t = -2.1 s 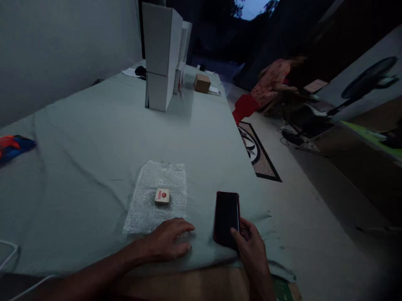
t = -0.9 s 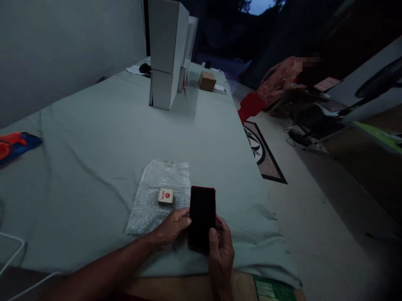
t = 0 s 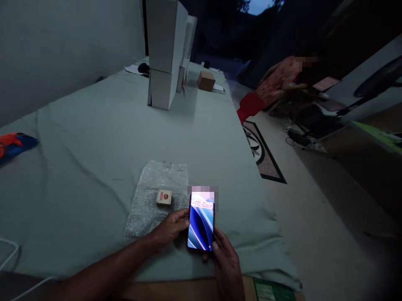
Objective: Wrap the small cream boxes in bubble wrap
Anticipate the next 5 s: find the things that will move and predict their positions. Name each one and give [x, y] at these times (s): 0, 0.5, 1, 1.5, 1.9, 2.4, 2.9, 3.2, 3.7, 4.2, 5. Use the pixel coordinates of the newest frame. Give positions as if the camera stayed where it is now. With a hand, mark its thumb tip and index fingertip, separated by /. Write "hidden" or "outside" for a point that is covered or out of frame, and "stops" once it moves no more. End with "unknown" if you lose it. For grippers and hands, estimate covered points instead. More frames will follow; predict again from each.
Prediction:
smartphone in red case: [202, 220] [202, 222] [201, 221] [227, 208] stops
bubble wrap sheet: [159, 197] [159, 197] [159, 197] [159, 197] [159, 197] [159, 197] [159, 197] [159, 197] [159, 197] [159, 197] [164, 186]
left hand: [193, 221]/[199, 211] [194, 222]/[200, 212] [193, 222]/[199, 212] [194, 227]/[195, 216] [195, 229]/[196, 217] [188, 270]/[202, 252] [155, 216]/[157, 192] [151, 217]/[157, 192] [146, 222]/[154, 193] [139, 237]/[154, 216] [155, 203]/[156, 203]
right hand: [213, 241]/[211, 226] [214, 242]/[211, 227] [214, 242]/[211, 227] [237, 225]/[235, 217] [242, 220]/[241, 212] [170, 206]/[167, 187] [172, 205]/[170, 185] [173, 205]/[173, 184] [171, 206]/[167, 190] [172, 207]/[169, 190] [174, 200]/[172, 201]

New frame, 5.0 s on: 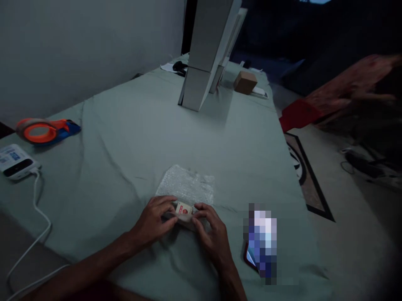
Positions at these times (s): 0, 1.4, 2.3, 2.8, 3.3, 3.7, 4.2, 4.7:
small cream box with red logo: [184, 212] [166, 216] [170, 217] [176, 229] [178, 230] [180, 232] hidden hidden
bubble wrap sheet: [185, 198] [180, 206] [187, 206] [191, 220] [192, 220] [187, 217] [184, 210] [183, 212]
left hand: [172, 216]/[174, 216] [156, 209]/[160, 202] [165, 211]/[163, 212] [162, 232]/[175, 235] [173, 234]/[180, 232] [176, 239]/[181, 234] [181, 237]/[183, 232] [176, 239]/[185, 208]
right hand: [194, 218]/[192, 218] [172, 236]/[167, 220] [170, 234]/[167, 221] [206, 250]/[210, 240] [202, 245]/[214, 232] [196, 232]/[210, 215] [187, 234]/[198, 213] [184, 249]/[191, 223]

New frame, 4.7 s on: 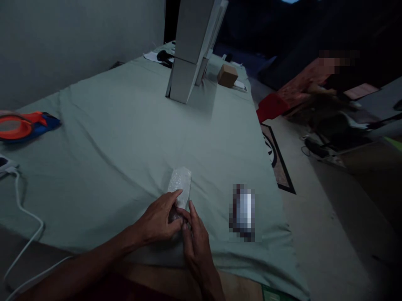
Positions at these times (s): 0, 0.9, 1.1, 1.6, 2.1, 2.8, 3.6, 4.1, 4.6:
small cream box with red logo: hidden hidden hidden hidden [176, 219] [176, 205] [174, 201] [175, 203] [176, 200]
bubble wrap sheet: [181, 195] [181, 196] [179, 195] [181, 200] [176, 217] [176, 204] [174, 200] stops
left hand: [177, 218]/[182, 191] [175, 214]/[183, 189] [175, 216]/[187, 202] [174, 214]/[182, 204] [168, 216]/[176, 208] [175, 204]/[175, 183] [175, 197]/[173, 178] stops
right hand: [185, 225]/[189, 202] [187, 206]/[187, 187] [187, 205]/[185, 187] [182, 189]/[182, 187] [183, 232]/[177, 210] [182, 199]/[180, 195] [179, 203]/[179, 190] [179, 206]/[182, 189] [181, 200]/[183, 186]

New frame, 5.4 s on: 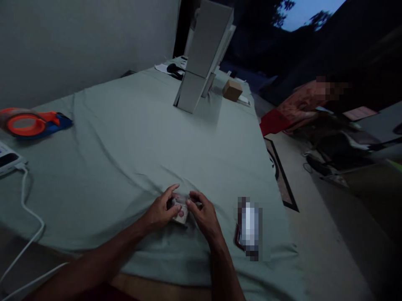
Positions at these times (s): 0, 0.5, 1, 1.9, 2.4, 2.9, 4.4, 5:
right hand: [189, 199]/[189, 193] [184, 201]/[181, 206] [183, 204]/[179, 207] [181, 219]/[180, 208] [181, 218]/[179, 208] [180, 217]/[178, 208] [185, 204]/[181, 203] [195, 183]/[192, 188]

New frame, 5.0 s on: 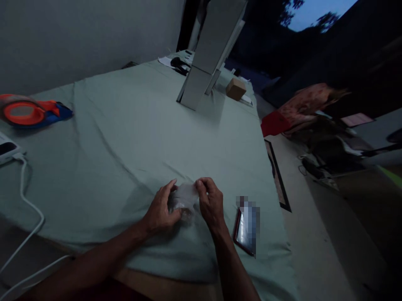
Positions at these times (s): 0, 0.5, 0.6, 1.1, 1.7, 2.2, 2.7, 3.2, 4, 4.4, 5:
small cream box with red logo: [183, 212] [179, 218] [179, 217] [180, 216] [184, 214] [179, 212] [182, 210] [182, 211] [190, 209] [218, 205] [219, 205]
bubble wrap sheet: [185, 202] [185, 206] [184, 208] [188, 205] [192, 202] [191, 203] [193, 202] [183, 217] [180, 209] [180, 209] [178, 203]
left hand: [179, 208]/[176, 180] [179, 201]/[184, 190] [179, 200]/[184, 187] [174, 189]/[179, 181] [184, 205]/[183, 185] [175, 181]/[175, 166] [181, 188]/[188, 180] [167, 240]/[175, 228] [176, 232]/[179, 197] [175, 230]/[178, 198] [173, 229]/[178, 199]
right hand: [199, 181]/[196, 186] [209, 172]/[205, 172] [208, 179]/[204, 180] [208, 186]/[202, 191] [204, 194]/[203, 194] [207, 196]/[205, 195] [211, 197]/[210, 189] [192, 240]/[188, 244] [191, 217]/[195, 202] [217, 208]/[225, 199] [185, 207]/[181, 194]

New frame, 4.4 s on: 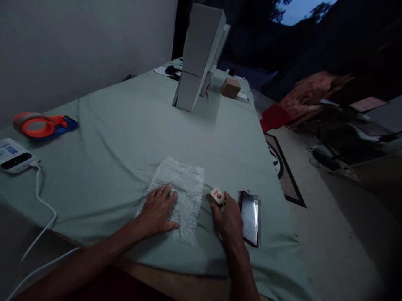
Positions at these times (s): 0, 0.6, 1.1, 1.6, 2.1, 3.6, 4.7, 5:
small cream box with red logo: [216, 197] [216, 197] [216, 197] [214, 196] [183, 193] [177, 199] [178, 200] [176, 206]
bubble wrap sheet: [174, 199] [176, 197] [174, 198] [173, 197] [173, 197] [172, 210] [180, 188] [180, 195]
left hand: [175, 223]/[177, 194] [173, 223]/[177, 194] [171, 217]/[178, 202] [179, 230]/[182, 208] [176, 234]/[183, 211] [152, 233]/[163, 212] [176, 195]/[177, 193] [172, 201]/[176, 198]
right hand: [215, 200]/[223, 191] [184, 202]/[180, 190] [184, 205]/[183, 194] [214, 200]/[221, 189] [182, 198]/[184, 183] [183, 223]/[183, 201] [185, 197]/[184, 198] [185, 203]/[183, 205]

